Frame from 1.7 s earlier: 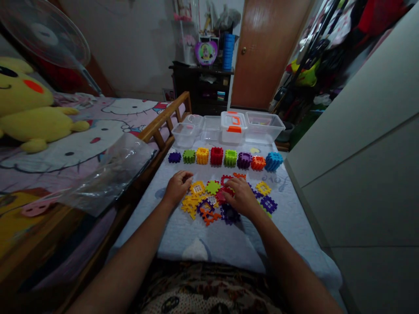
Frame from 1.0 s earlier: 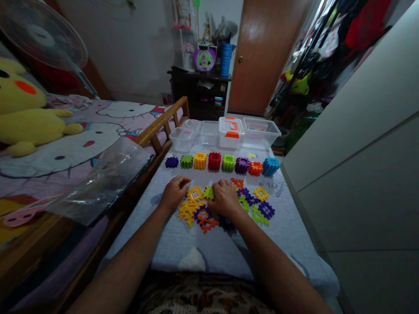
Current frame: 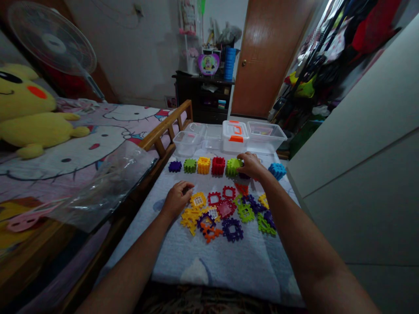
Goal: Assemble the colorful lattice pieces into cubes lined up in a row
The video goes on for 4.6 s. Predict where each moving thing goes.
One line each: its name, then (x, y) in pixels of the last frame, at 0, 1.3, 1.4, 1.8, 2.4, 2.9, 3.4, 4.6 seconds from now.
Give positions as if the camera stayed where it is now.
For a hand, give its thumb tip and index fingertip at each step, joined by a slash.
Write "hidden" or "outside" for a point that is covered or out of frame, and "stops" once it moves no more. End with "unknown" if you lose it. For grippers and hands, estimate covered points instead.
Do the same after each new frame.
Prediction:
yellow four-pane tile: (263, 201) (265, 198) (265, 198) (249, 192) (222, 204) (222, 204) (206, 187) (201, 192)
left hand: (191, 190)/(194, 189) (194, 192)/(195, 191) (194, 192)/(195, 191) (194, 192)/(195, 191) (196, 195)/(196, 194) (214, 206)/(217, 193) (207, 197)/(208, 183) (200, 200)/(202, 186)
right hand: (237, 170)/(237, 159) (263, 203)/(266, 197) (264, 202)/(266, 195) (252, 192)/(251, 185) (239, 197)/(234, 193) (227, 213)/(227, 197) (238, 202)/(234, 194) (238, 202)/(234, 197)

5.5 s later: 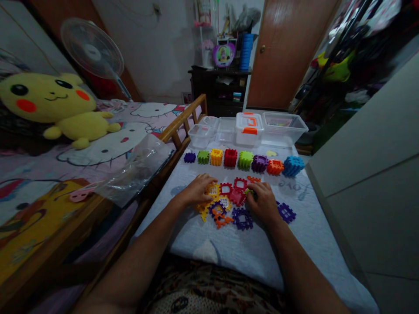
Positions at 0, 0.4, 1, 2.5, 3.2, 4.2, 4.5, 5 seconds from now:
yellow four-pane tile: (213, 187) (213, 182) (212, 189) (203, 180) (204, 179) (217, 150) stops
yellow tile with white window: (212, 191) (214, 187) (212, 192) (203, 182) (204, 182) (217, 152) stops
left hand: (210, 198)/(218, 185) (212, 183)/(215, 182) (212, 201)/(218, 190) (201, 187)/(207, 174) (201, 186)/(204, 178) (212, 155)/(218, 148) stops

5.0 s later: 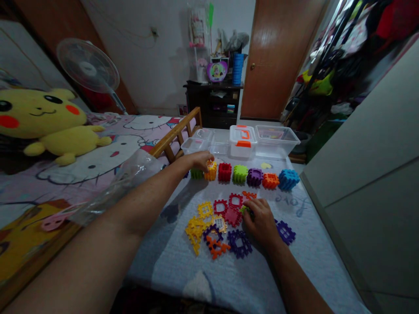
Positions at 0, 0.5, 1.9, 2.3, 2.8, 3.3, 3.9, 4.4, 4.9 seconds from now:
red solid tile: (233, 215) (233, 215) (233, 215) (233, 215) (233, 215) (232, 215) (237, 207) stops
left hand: (205, 172)/(213, 162) (208, 171)/(215, 160) (208, 213)/(207, 208) (216, 223)/(214, 217) (213, 217)/(216, 215) (219, 220)/(217, 216) (219, 218)/(218, 216) (227, 231)/(225, 219) (214, 215)/(217, 213)
right hand: (247, 211)/(241, 207) (246, 210)/(241, 207) (246, 210)/(241, 208) (247, 210)/(241, 208) (245, 211)/(241, 209) (232, 223)/(231, 208) (238, 212)/(240, 201) (240, 211)/(240, 202) (242, 209)/(241, 201)

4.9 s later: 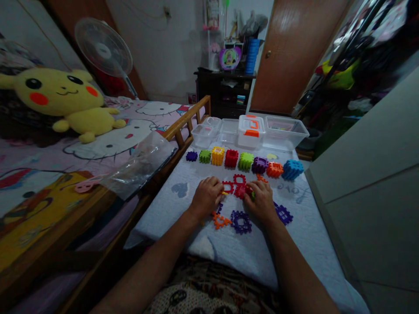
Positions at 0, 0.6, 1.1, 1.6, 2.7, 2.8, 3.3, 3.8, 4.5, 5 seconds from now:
yellow open frame tile: hidden hidden (208, 187) (210, 189) (219, 149) (219, 149) (219, 150) (219, 150) (219, 149) hidden
yellow tile with white lattice: (221, 195) (221, 200) (209, 185) (210, 186) (218, 148) stops
left hand: (219, 194)/(222, 193) (216, 205)/(221, 194) (208, 192)/(207, 181) (211, 192)/(207, 185) (214, 153)/(217, 148) (214, 153)/(217, 148) (214, 153)/(218, 149) (214, 154)/(218, 150) (213, 154)/(220, 145) (224, 192)/(226, 184)

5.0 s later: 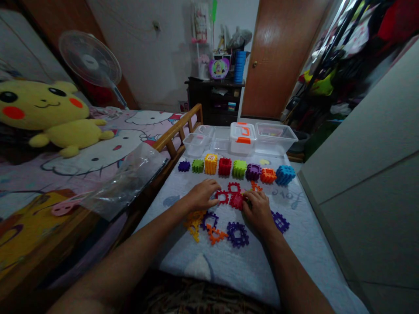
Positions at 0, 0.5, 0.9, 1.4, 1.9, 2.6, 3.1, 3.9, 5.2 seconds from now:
red solid tile: (236, 201) (237, 200) (236, 201) (236, 204) (237, 204) (238, 203) (240, 205) (239, 205) (225, 159)
red open frame tile: (222, 197) (222, 196) (221, 195) (219, 193) (217, 193) (233, 201) hidden hidden (236, 202)
left hand: (219, 202)/(221, 194) (221, 204)/(221, 194) (221, 201)/(219, 197) (215, 190)/(213, 199) (219, 199)/(216, 190) (233, 210)/(238, 198) (239, 214)/(243, 197) (240, 213)/(240, 201) (223, 166)/(228, 158)
right hand: (245, 201)/(241, 198) (239, 207)/(238, 197) (242, 199)/(239, 198) (242, 199)/(237, 196) (248, 196)/(243, 194) (254, 194)/(250, 192) stops

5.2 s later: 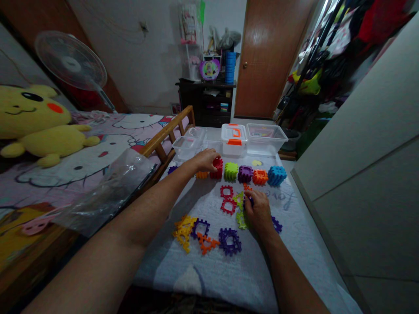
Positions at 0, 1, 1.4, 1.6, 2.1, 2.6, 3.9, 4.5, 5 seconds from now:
red open frame tile: (227, 192) (227, 192) (227, 192) (227, 192) (227, 192) (227, 192) (222, 203) stops
left hand: (214, 169)/(219, 161) (218, 170)/(222, 157) (197, 209)/(199, 202) (190, 214)/(192, 208) (204, 198)/(206, 194) (201, 195)/(202, 192) stops
right hand: (247, 198)/(243, 195) (247, 198)/(243, 195) (232, 210)/(230, 205) (227, 214)/(228, 210) (227, 205)/(223, 205) (233, 194)/(227, 189) (227, 199)/(227, 198) (220, 210)/(223, 198) (219, 210)/(224, 201)

